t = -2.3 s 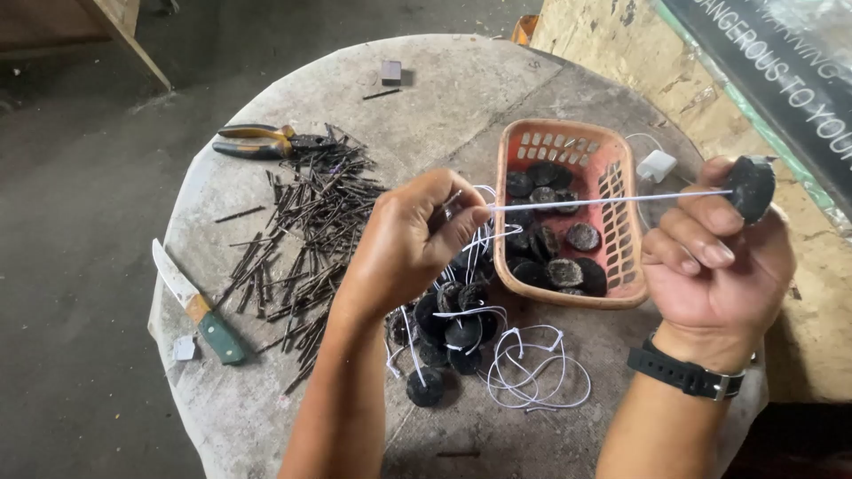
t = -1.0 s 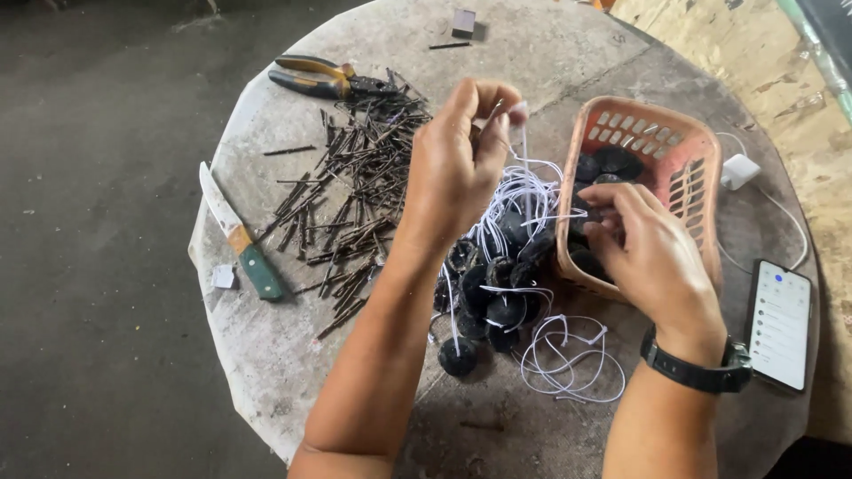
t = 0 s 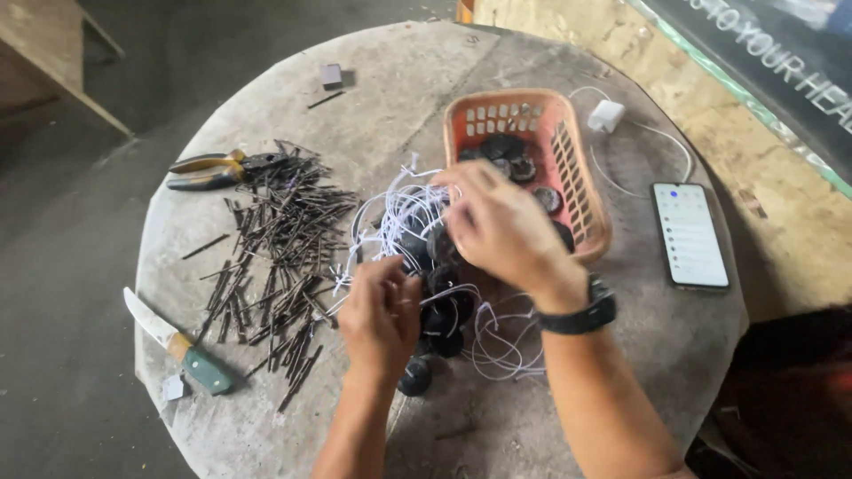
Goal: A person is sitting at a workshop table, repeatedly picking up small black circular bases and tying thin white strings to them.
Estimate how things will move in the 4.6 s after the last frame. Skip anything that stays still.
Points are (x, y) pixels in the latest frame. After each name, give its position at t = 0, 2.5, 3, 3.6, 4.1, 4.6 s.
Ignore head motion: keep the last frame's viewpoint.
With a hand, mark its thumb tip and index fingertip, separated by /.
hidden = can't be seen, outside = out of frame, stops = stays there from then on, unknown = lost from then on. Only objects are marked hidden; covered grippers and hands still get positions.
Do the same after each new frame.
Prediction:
thin metal threading tool: hidden (571, 418) (571, 458) (561, 452) (566, 465) (573, 461)
left hand: (408, 279)/(402, 260) (567, 434)/(567, 409) outside/(562, 445) outside/(539, 438) outside/(540, 449) outside/(551, 447)
right hand: (448, 212)/(432, 188) (626, 153)/(640, 129) (510, 200)/(496, 183) (495, 190)/(490, 174) (517, 182)/(501, 163) (505, 226)/(503, 224)

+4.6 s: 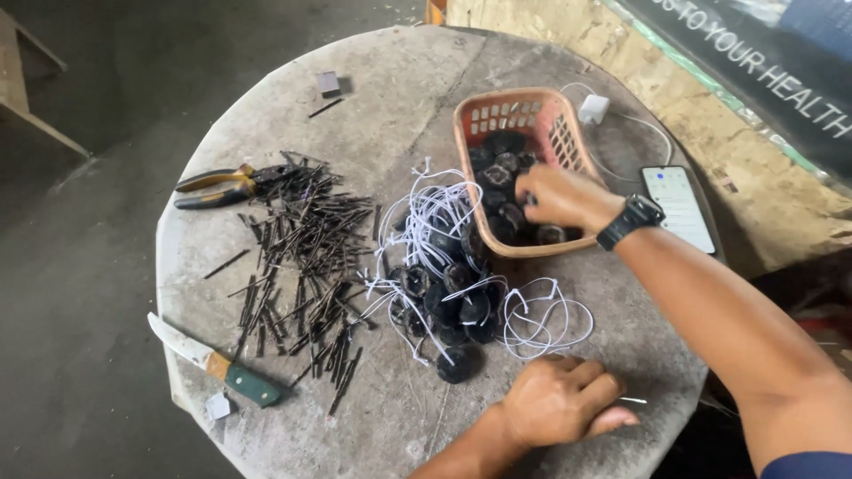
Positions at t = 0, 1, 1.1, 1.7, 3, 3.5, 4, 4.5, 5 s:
black round base: hidden hidden hidden hidden (574, 294) (596, 312) (586, 323) (462, 268) (480, 272)
knotted white string loop: (543, 321) (543, 321) (543, 321) (543, 321) (543, 321) (543, 321) (543, 321) (543, 321) (523, 316)
thin metal threading tool: (631, 399) (631, 403) (631, 403) (627, 403) (576, 318) (575, 318) (572, 320) hidden hidden
left hand: (635, 420)/(607, 392) (635, 421)/(603, 397) (634, 420)/(602, 397) (630, 419)/(596, 396) (559, 327)/(566, 297) (563, 327)/(562, 327) (565, 333)/(562, 331) (458, 288)/(466, 283) (471, 289)/(482, 294)
right hand: (529, 209)/(525, 207) (535, 182)/(531, 184) (536, 183)/(531, 182) (526, 223)/(522, 204) (591, 302)/(591, 298) (613, 323)/(606, 301) (596, 345)/(595, 302) (578, 289)/(569, 281) (511, 293)/(513, 293)

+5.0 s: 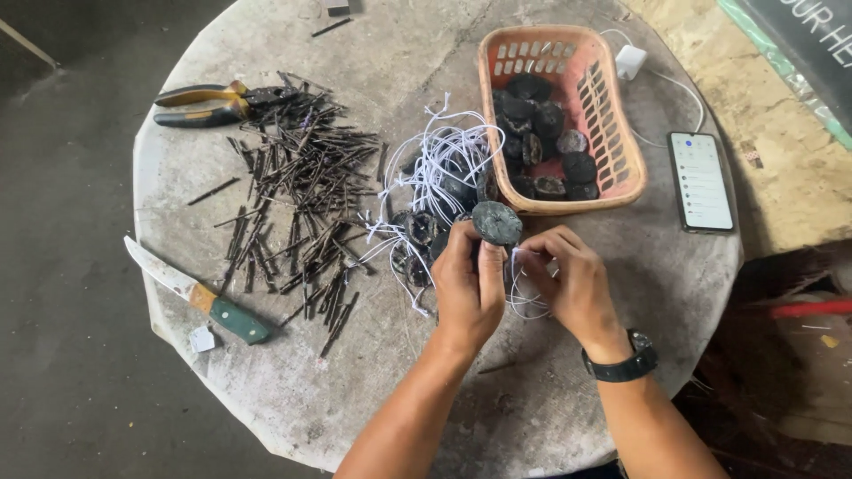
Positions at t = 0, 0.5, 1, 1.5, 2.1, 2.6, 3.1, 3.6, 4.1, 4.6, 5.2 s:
black round base: (497, 222) (524, 233) (568, 252) (579, 276) (574, 279) (582, 284) (585, 287) (561, 261) (574, 263) (589, 261) (594, 248)
knotted white string loop: (530, 277) (626, 268) (705, 253) (645, 270) (653, 274) (652, 276) (633, 271) (639, 248) (627, 273) (628, 287) (604, 279)
left hand: (485, 240)/(496, 247) (544, 269)/(517, 265) (560, 280)/(549, 260) (559, 280)/(565, 281) (559, 278)/(549, 288) (565, 285)/(569, 287) (575, 288)/(578, 298) (553, 269)/(559, 294) (563, 273)/(568, 290) (572, 283)/(575, 277) (576, 291)/(582, 281)
right hand: (522, 251)/(524, 251) (674, 228)/(655, 229) (754, 222)/(761, 218) (680, 227)/(679, 224) (654, 230)/(634, 234) (656, 224)/(648, 223) (638, 225)/(628, 224) (679, 232)/(680, 230) (596, 295)/(606, 253) (581, 277)/(586, 246) (606, 257)/(595, 243)

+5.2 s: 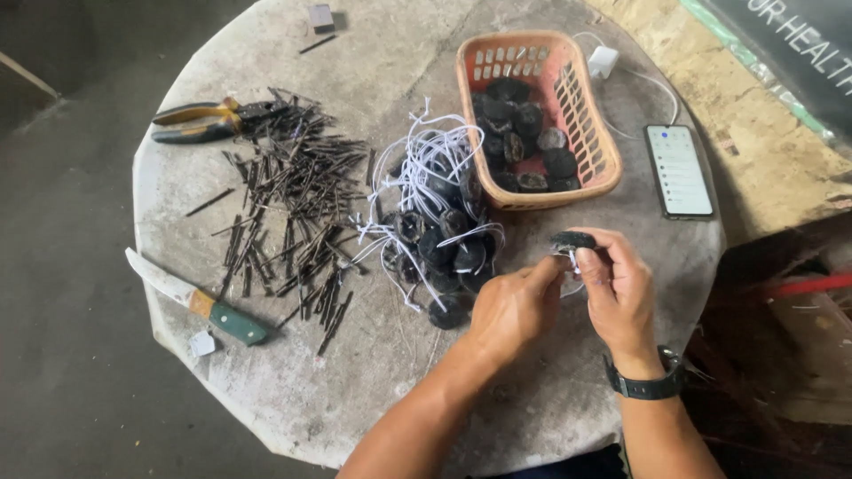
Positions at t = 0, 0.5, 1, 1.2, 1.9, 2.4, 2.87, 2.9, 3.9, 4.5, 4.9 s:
black round base: (574, 241) (627, 200) (540, 249) (544, 249) (529, 255) (535, 253) (526, 262) (526, 262) (519, 301) hidden hidden
knotted white string loop: (572, 262) (615, 228) (544, 279) (546, 279) (538, 278) (538, 271) (529, 277) (529, 276) (549, 292) hidden hidden
short dark stick: hidden hidden hidden hidden (500, 323) (515, 257) hidden hidden hidden hidden hidden
left hand: (560, 283)/(565, 274) (530, 263)/(527, 247) (309, 259)/(309, 255) (273, 251)/(272, 252) (511, 336)/(502, 326) (525, 257)/(519, 250) (520, 259)/(513, 254) (519, 259)/(512, 253) (502, 283)/(507, 290) (465, 268)/(447, 257) (409, 240)/(389, 233)
right hand: (585, 249)/(574, 237) (639, 211)/(630, 227) (555, 253)/(544, 244) (559, 250)/(549, 244) (546, 255)/(529, 246) (539, 257)/(521, 247) (534, 260)/(514, 254) (535, 259)/(514, 253) (594, 256)/(530, 238) (652, 205)/(642, 195) (543, 143)/(538, 129)

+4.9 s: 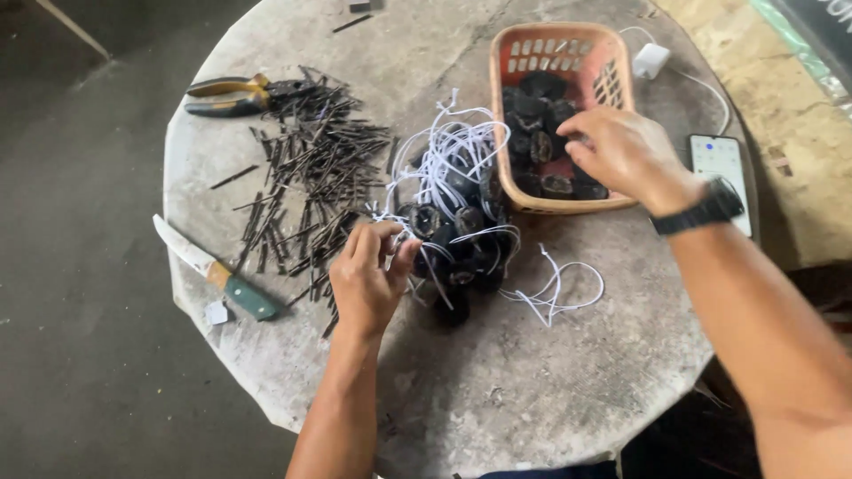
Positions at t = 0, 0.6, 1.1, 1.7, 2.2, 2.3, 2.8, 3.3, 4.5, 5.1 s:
black round base: hidden hidden hidden hidden hidden hidden (484, 317) (495, 301) (479, 300) (496, 317)
left hand: (419, 241)/(400, 232) (465, 281)/(450, 258) (473, 295)/(454, 269) (461, 325)/(453, 302) (434, 332)/(461, 314) (440, 329)/(459, 316) (457, 317)/(456, 316) (476, 311)/(471, 303) (476, 304)/(466, 308) (488, 318)/(476, 318)
right hand: (572, 150)/(569, 134) (541, 160)/(537, 127) (474, 291)/(463, 257) (473, 315)/(461, 307) (468, 344)/(447, 329) (475, 344)/(458, 323) (478, 334)/(475, 291) (509, 309)/(489, 285) (487, 317)/(481, 284) (509, 306)/(486, 294)

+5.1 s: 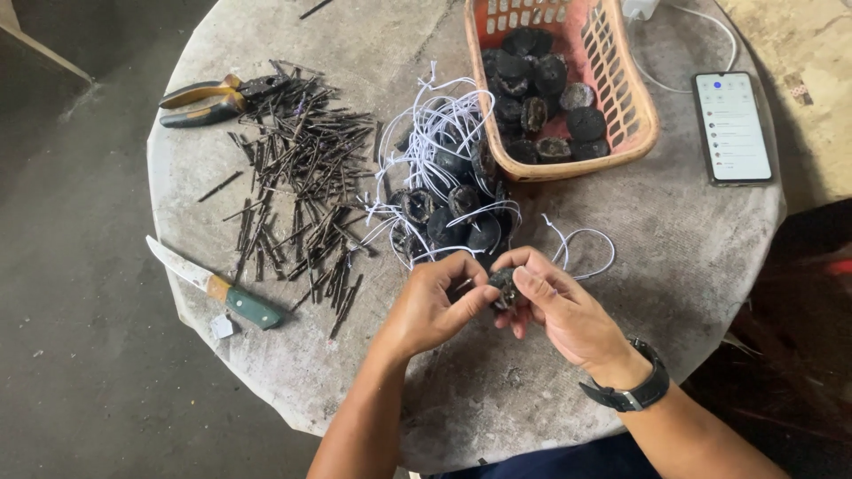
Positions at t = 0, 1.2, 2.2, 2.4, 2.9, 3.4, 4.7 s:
black round base: (506, 287) (463, 277) (466, 268) stops
black round base: (526, 43) (526, 43) (526, 43) (525, 34) (529, 55) (544, 71) hidden
left hand: (498, 289)/(485, 290) (394, 231)/(368, 209) (425, 233)/(389, 196) (430, 234)/(397, 198) (430, 232)/(400, 201) (434, 231)/(411, 205) (396, 237)/(404, 225)
right hand: (518, 274)/(493, 265) (472, 290)/(464, 268) (537, 23)/(540, 22) (522, 51)/(532, 14) (534, 64)/(524, 48) outside (546, 78)/(505, 42)

